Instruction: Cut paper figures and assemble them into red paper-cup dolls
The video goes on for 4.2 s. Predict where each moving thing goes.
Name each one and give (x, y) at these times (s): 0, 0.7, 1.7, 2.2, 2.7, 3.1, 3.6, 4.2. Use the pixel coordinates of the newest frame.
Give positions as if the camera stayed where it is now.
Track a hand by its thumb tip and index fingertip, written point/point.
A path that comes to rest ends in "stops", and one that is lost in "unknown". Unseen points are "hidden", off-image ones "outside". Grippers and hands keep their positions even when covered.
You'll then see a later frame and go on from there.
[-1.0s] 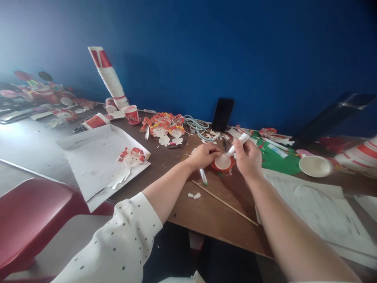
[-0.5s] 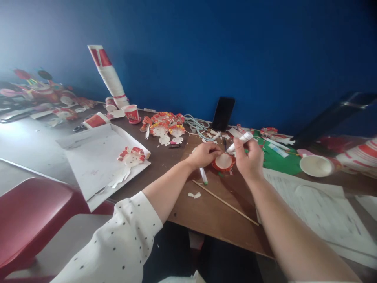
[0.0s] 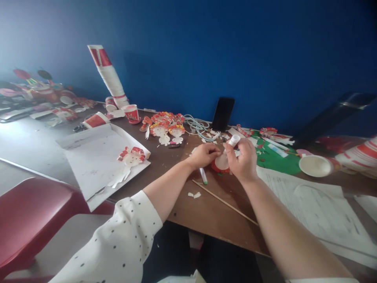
paper doll with red-orange headdress: (221, 162) (207, 133) (206, 140) (217, 149) stops
left hand: (220, 153)/(220, 155) (202, 134)/(204, 133) (197, 134)/(199, 134) (212, 146)/(212, 146) (214, 148)/(213, 150) (215, 147)/(214, 150) (219, 150)/(215, 150) (218, 150)/(215, 150)
right hand: (227, 144)/(231, 148) (240, 154)/(241, 145) (213, 148)/(213, 146) (226, 141)/(224, 140) (222, 143)/(222, 142) (222, 143)/(222, 142) (222, 142)/(221, 143) (218, 148)/(219, 141)

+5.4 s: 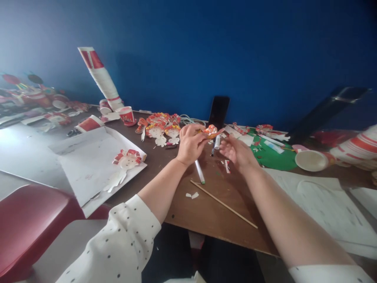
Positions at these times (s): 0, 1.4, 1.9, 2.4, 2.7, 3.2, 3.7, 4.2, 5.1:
paper doll with red-orange headdress: (210, 132) (223, 145) (217, 147) (211, 145) (209, 143) (208, 143) (211, 143) (217, 145) (218, 145)
left hand: (210, 140)/(208, 140) (215, 155)/(214, 152) (218, 153)/(214, 152) (213, 148)/(209, 149) (210, 146)/(207, 145) (210, 144)/(207, 146) (211, 146)/(208, 147) (217, 151)/(210, 147) (210, 144)/(205, 139)
right hand: (229, 135)/(222, 140) (225, 139)/(221, 139) (221, 142)/(219, 142) (215, 144)/(211, 142) (211, 146)/(210, 144) (209, 149)/(209, 145) (211, 146)/(210, 145) (216, 147)/(216, 145) (216, 147)/(218, 144)

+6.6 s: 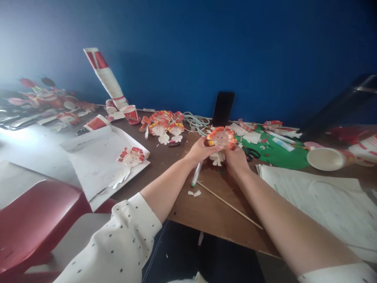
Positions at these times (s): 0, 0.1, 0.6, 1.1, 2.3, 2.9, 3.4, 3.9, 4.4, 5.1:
right hand: (219, 146)/(220, 142) (218, 146)/(218, 142) (214, 143)/(213, 142) (227, 138)/(223, 142) (223, 137)/(219, 138) (224, 139)/(227, 137) (221, 141)/(226, 136) (227, 137)/(226, 137) (225, 137)/(228, 137) (221, 145)/(222, 142)

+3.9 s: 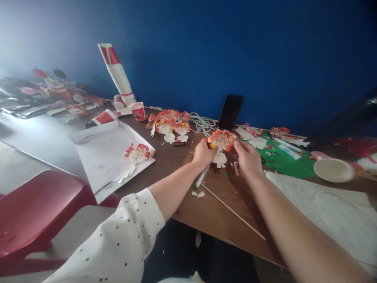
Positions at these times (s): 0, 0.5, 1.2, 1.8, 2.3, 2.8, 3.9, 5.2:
left hand: (216, 147)/(212, 143) (218, 148)/(214, 143) (223, 152)/(220, 147) (219, 148)/(216, 144) (220, 149)/(217, 147) (220, 150)/(217, 147) (218, 149)/(215, 146) (217, 145)/(216, 141)
right hand: (234, 140)/(233, 140) (233, 140)/(235, 141) (228, 148)/(228, 145) (223, 147)/(225, 146) (224, 149)/(224, 148) (223, 149)/(224, 149) (223, 151)/(223, 147) (261, 141)/(259, 140)

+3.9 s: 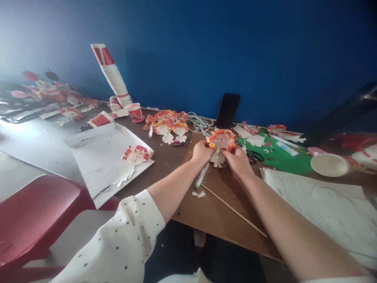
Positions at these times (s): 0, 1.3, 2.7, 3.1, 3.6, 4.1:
paper doll with red-orange headdress: (221, 145) (215, 140) (214, 140) (214, 140) (217, 140) (218, 140)
thick white glue pen: hidden hidden (251, 130) (228, 150) (222, 149) (220, 153)
right hand: (222, 150)/(221, 146) (259, 139)/(257, 138) (243, 132)/(248, 128) (222, 151)/(225, 146) (218, 151)/(220, 145) (219, 153)/(217, 147)

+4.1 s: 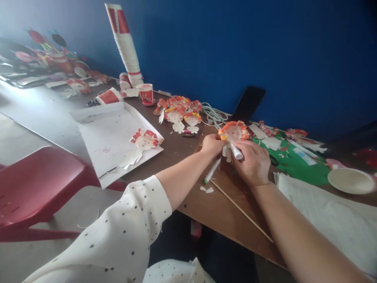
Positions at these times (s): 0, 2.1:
thick white glue pen: (235, 150) (254, 146)
right hand: (234, 151)/(233, 143) (241, 143)/(242, 137)

